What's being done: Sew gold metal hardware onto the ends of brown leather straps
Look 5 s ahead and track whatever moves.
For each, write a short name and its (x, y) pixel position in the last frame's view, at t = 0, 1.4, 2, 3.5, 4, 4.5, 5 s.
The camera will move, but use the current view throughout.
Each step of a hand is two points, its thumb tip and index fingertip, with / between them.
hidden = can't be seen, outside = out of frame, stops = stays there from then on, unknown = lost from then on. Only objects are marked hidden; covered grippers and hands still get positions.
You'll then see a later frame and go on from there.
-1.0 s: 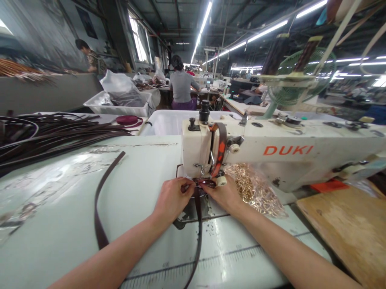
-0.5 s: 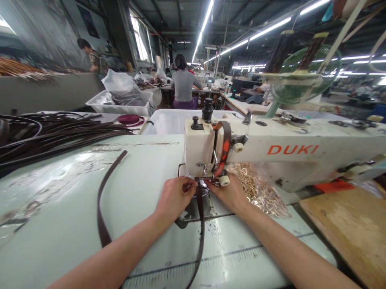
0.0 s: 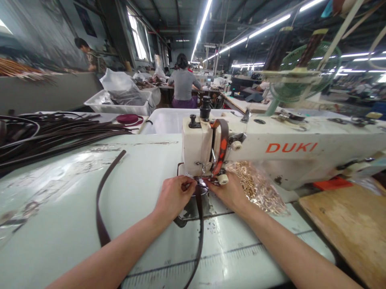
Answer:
brown leather strap: (200, 243) (199, 247) (187, 250) (95, 228) outside (68, 274) (138, 230)
metal thread snips: hidden hidden (234, 184) (233, 216) (234, 217) (197, 226) (150, 236)
left hand: (194, 184)/(197, 186) (196, 185)/(199, 184) (195, 195)/(187, 189) unknown
right hand: (207, 180)/(210, 182) (205, 183)/(204, 182) (234, 179)/(232, 181) (234, 220)/(224, 213) (228, 219)/(223, 219) unknown

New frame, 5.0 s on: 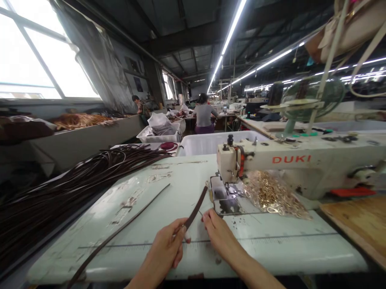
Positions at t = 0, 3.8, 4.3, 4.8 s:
brown leather strap: (189, 221) (195, 231) (198, 229) (203, 240)
left hand: (188, 224)/(191, 223) (216, 186)/(216, 185) (210, 174)/(215, 180) (219, 185)/(219, 187)

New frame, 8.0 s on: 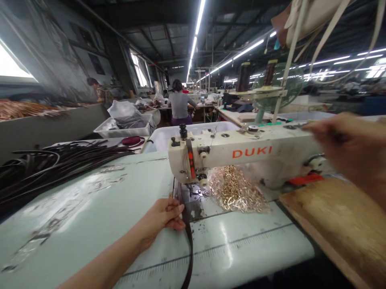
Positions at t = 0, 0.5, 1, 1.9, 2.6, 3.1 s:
brown leather strap: (190, 242) (189, 246) (185, 241) (197, 234) (193, 228) (193, 223)
metal thread snips: hidden (204, 225) (204, 230) (208, 242) (201, 228) (208, 219)
left hand: (187, 206)/(182, 212) (188, 211)/(185, 215) (183, 249)/(193, 223) (189, 227)/(194, 212) (186, 214)/(193, 202) (188, 220)/(192, 201)

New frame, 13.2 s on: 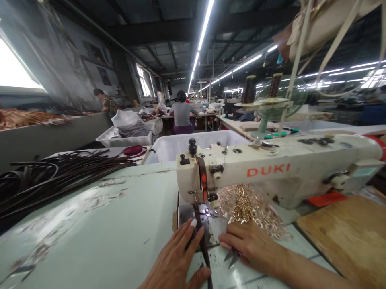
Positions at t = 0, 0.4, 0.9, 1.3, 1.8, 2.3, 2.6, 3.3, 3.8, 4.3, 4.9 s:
brown leather strap: (206, 253) (208, 278) outside outside outside outside outside outside outside outside outside
left hand: (205, 273)/(202, 231) (205, 274)/(202, 232) (209, 280)/(203, 233) (209, 279)/(204, 232) (211, 281)/(203, 232) (211, 283)/(203, 231) (210, 281)/(204, 232) (210, 278)/(204, 230) (210, 277)/(204, 232) (209, 278)/(204, 231) (207, 281)/(204, 233)

